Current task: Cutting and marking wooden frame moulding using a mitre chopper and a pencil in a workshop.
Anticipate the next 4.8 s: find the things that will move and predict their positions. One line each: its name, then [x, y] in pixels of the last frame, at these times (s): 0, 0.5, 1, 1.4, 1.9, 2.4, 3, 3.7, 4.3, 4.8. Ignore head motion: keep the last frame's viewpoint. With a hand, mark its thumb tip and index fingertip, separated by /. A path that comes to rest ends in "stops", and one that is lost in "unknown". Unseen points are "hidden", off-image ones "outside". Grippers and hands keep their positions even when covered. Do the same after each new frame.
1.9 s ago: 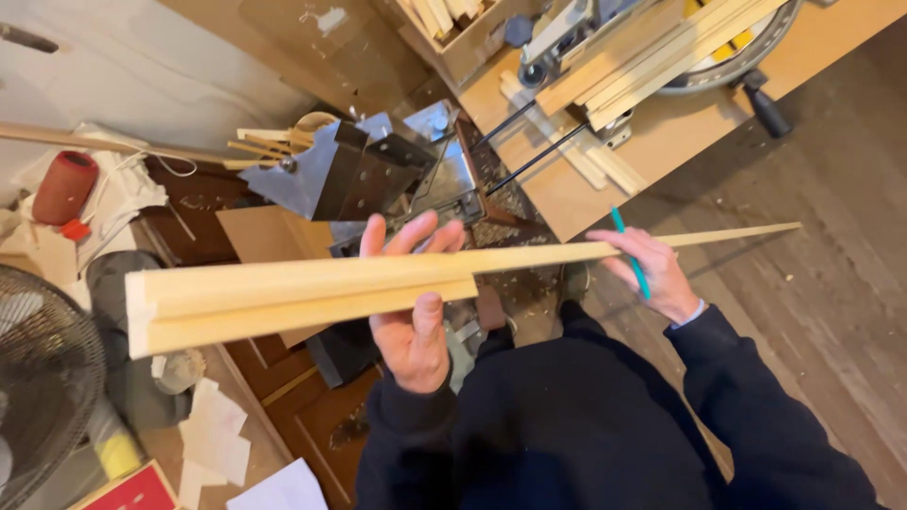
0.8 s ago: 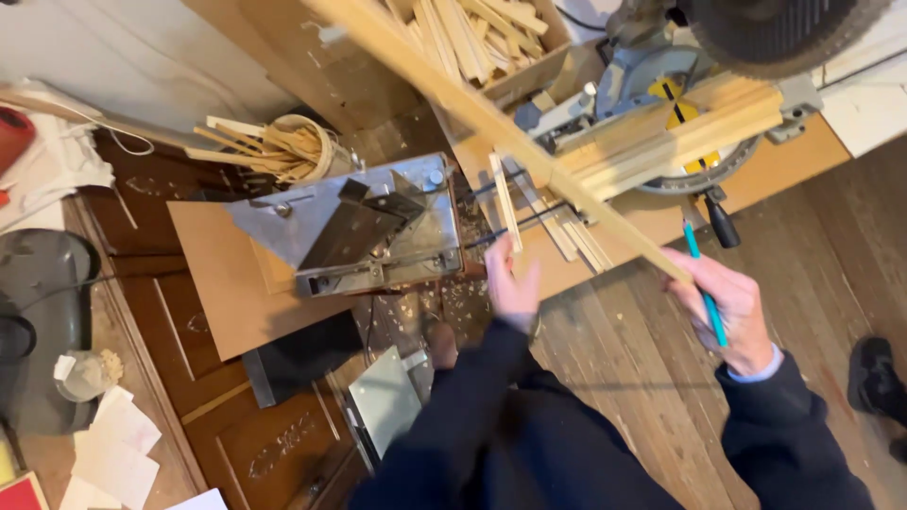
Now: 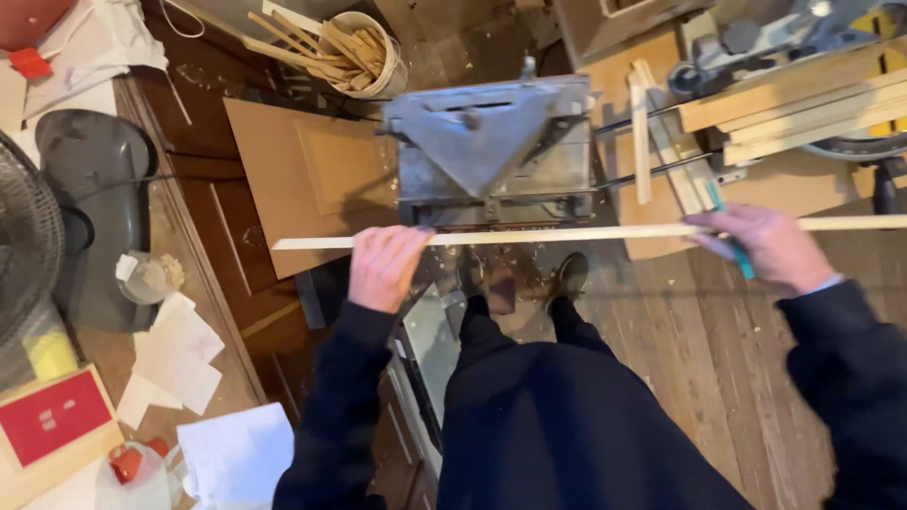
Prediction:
long wooden moulding strip: [595, 234] [585, 168] [624, 151] [621, 145] [617, 149] [616, 147] [614, 155] [638, 154] [730, 161] [770, 181]
teal pencil: [731, 234] [752, 171] [741, 176] [608, 236] [609, 240] [604, 230] [599, 232] [589, 209] [611, 197] [771, 244]
left hand: [420, 252]/[425, 233] [429, 204]/[440, 188] [452, 208]/[455, 190] [454, 203]/[456, 184] [455, 200]/[456, 182] [457, 200]/[459, 183] [455, 200]/[458, 184] [459, 205]/[455, 194] [464, 203]/[466, 189] [460, 204]/[462, 189]
right hand: [697, 240]/[687, 219] [725, 181]/[734, 175] [707, 188]/[719, 168] [595, 213]/[593, 190] [607, 216]/[601, 196] [599, 213]/[592, 197] [593, 217]/[591, 205] [567, 200]/[564, 186] [595, 207]/[594, 192] [735, 230]/[737, 216]

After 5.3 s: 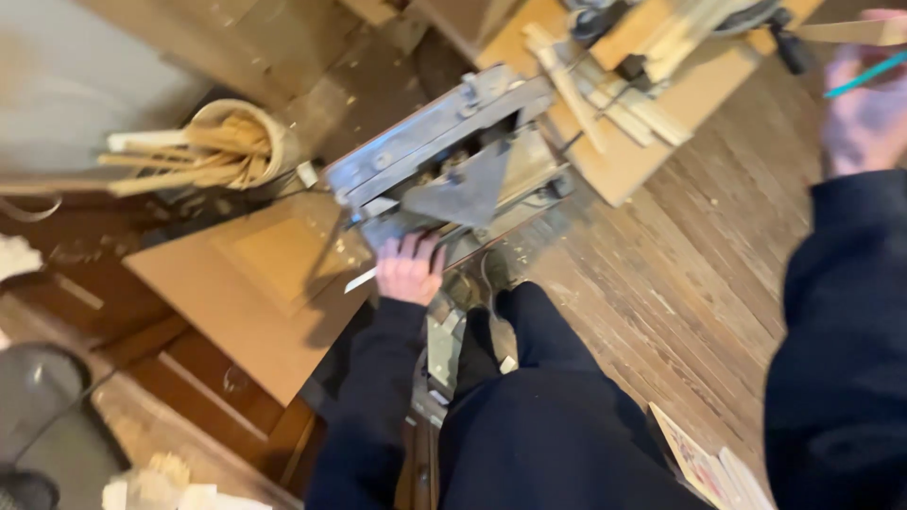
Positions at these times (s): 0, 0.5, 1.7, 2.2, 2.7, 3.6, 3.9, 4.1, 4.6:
long wooden moulding strip: [857, 31] [846, 49] stops
teal pencil: [867, 75] hidden hidden [576, 151] stops
right hand: [846, 54]/[859, 41] [863, 190]/[856, 196] [572, 124]/[560, 112] [554, 128]/[560, 111] [568, 122]/[567, 121] [565, 124]/[568, 131] [559, 132]/[558, 138] [558, 123]/[555, 118] [566, 129]/[564, 134]

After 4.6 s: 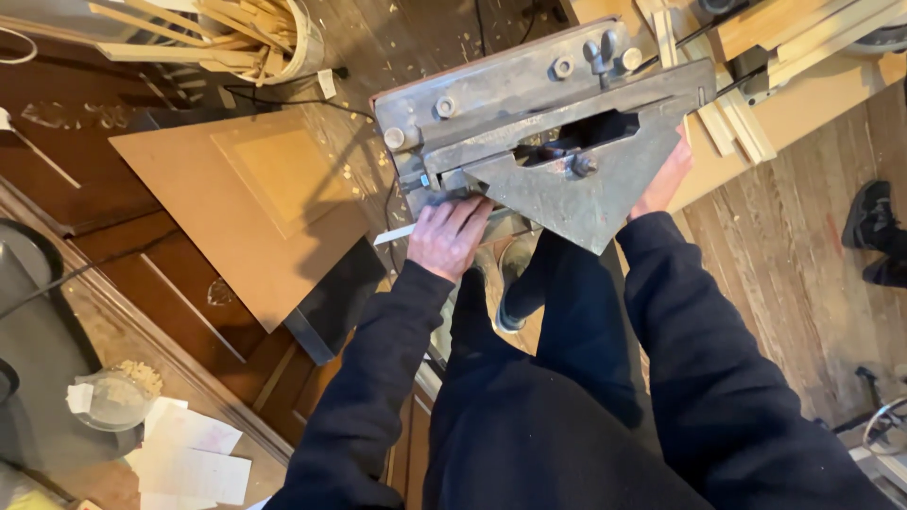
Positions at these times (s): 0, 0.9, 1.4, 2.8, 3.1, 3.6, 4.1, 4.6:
short wooden moulding template: [666, 45] [666, 45] [666, 45] [708, 110] outside hidden hidden hidden
short mitred moulding piece: [439, 224] [438, 222] [434, 228] [476, 388] [637, 433] outside [817, 270] [791, 280]
teal pencil: [658, 157] [657, 155] [646, 154] [699, 148] outside outside outside outside
left hand: [478, 226]/[489, 201] [473, 224]/[484, 200] [476, 223]/[479, 201] [481, 401]/[473, 386] [627, 427]/[654, 347] outside [829, 351]/[853, 227] [811, 346]/[841, 227]
right hand: [654, 129]/[645, 132] [661, 121]/[653, 122] [647, 119]/[640, 134] [679, 137]/[701, 129] [839, 293]/[872, 266] outside [770, 333]/[837, 249] [775, 337]/[885, 269]

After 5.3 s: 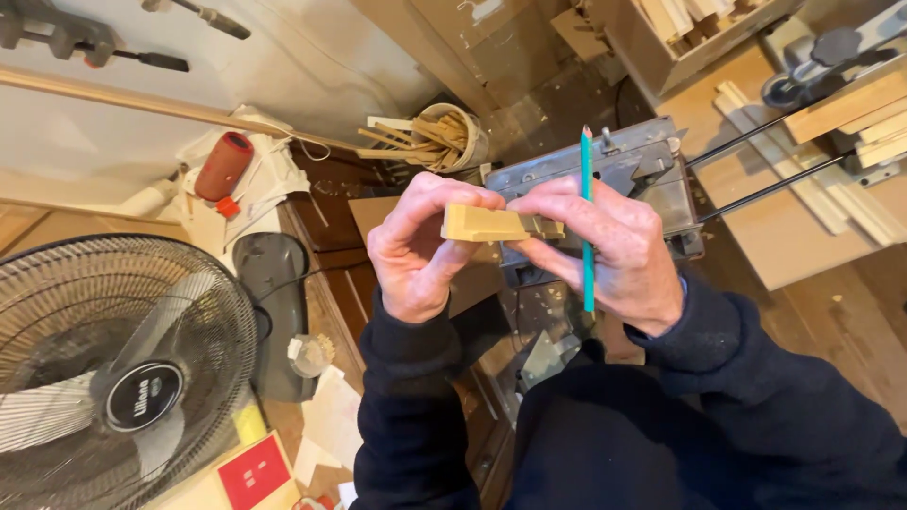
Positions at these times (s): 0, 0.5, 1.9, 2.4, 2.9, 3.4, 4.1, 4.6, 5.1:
long wooden moulding strip: outside outside outside outside outside outside outside [878, 384] [826, 317]
short wooden moulding template: [503, 231] [508, 248] outside [695, 81] [749, 304] [750, 341] outside [573, 410] [532, 411]
teal pencil: [587, 221] [599, 230] outside [733, 153] [876, 382] outside outside outside [882, 354]
left hand: [477, 237]/[473, 198] [508, 253]/[500, 212] [369, 361]/[368, 327] [491, 367]/[500, 328] [730, 359]/[744, 319] [790, 378]/[782, 356] outside [712, 480]/[671, 400] [592, 493]/[565, 443]
right hand: [521, 243]/[526, 204] [532, 251]/[539, 215] outside [668, 144]/[679, 119] [775, 369]/[827, 330] outside outside [897, 417]/[873, 370] [818, 341]/[785, 309]

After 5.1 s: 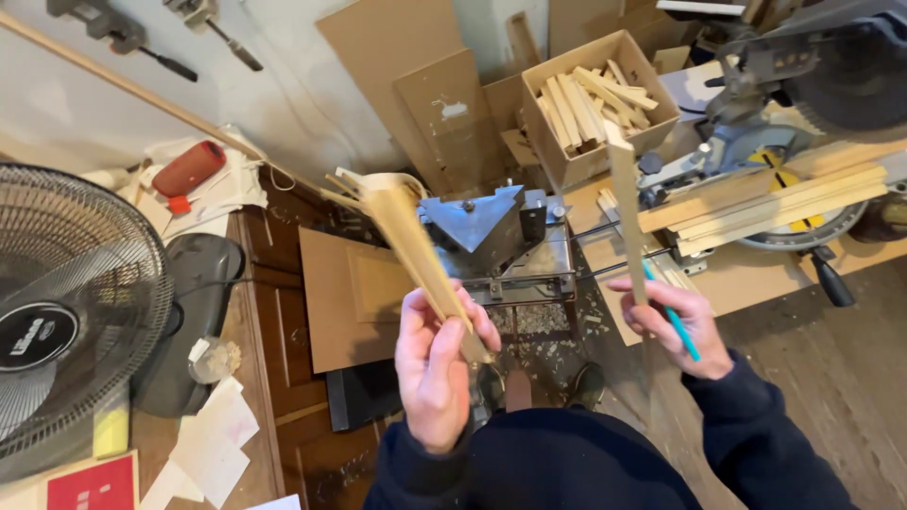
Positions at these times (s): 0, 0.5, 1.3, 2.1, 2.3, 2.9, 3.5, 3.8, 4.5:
long wooden moulding strip: [638, 283] [579, 318] [537, 322] [566, 366] [554, 356] [554, 382] [546, 393] [550, 394] [547, 402]
short wooden moulding template: [422, 266] [481, 355] [509, 326] [512, 345] [521, 336] [499, 360] [492, 383] [492, 389] [489, 403]
teal pencil: [670, 312] [612, 318] [580, 336] [589, 364] [592, 361] [601, 396] [605, 410] [605, 414] [605, 424]
left hand: [451, 319]/[440, 291] [466, 353]/[499, 323] [488, 367]/[515, 315] [508, 336]/[521, 340] [513, 331]/[526, 329] [467, 360]/[488, 345] [462, 380]/[491, 369] [470, 383]/[493, 375] [472, 393]/[492, 387]
right hand: [634, 303]/[617, 281] [580, 333]/[568, 317] [545, 374]/[533, 331] [572, 396]/[544, 354] [566, 394]/[538, 369] [540, 390]/[552, 365] [535, 404]/[554, 378] [535, 413]/[554, 383] [533, 419]/[553, 391]

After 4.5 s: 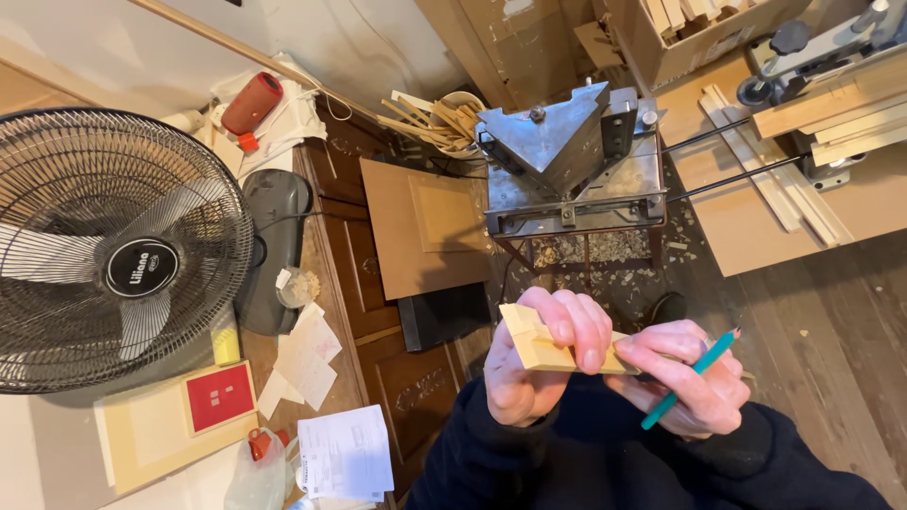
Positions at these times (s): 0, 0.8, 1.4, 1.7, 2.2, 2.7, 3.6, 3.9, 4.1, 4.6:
long wooden moulding strip: [624, 356] [626, 361] [619, 370] [574, 356] [561, 366] [629, 340] [635, 285] [610, 291] [652, 324] [626, 321]
short wooden moulding template: [556, 354] [562, 362] [557, 365] [553, 364] [549, 377] [527, 328] [497, 215] [475, 229] [457, 268] [425, 304]
teal pencil: [690, 380] [693, 386] [688, 391] [703, 384] [646, 378] [763, 320] [657, 280] [666, 270] [651, 293] [651, 314]
left hand: [539, 347]/[561, 340] [539, 346]/[569, 347] [595, 398]/[581, 341] [591, 404]/[587, 347] [591, 391]/[604, 362] [561, 351]/[542, 308] [478, 176]/[463, 164] [436, 195]/[445, 197] [388, 253]/[405, 231] [372, 317]/[388, 271]
right hand: [602, 369]/[629, 342] [603, 375]/[634, 348] [603, 375]/[631, 353] [605, 437]/[612, 342] [553, 396]/[534, 358] [643, 394]/[642, 301] [590, 278]/[593, 251] [611, 291]/[585, 267] [585, 324]/[567, 286] [581, 345]/[579, 301]

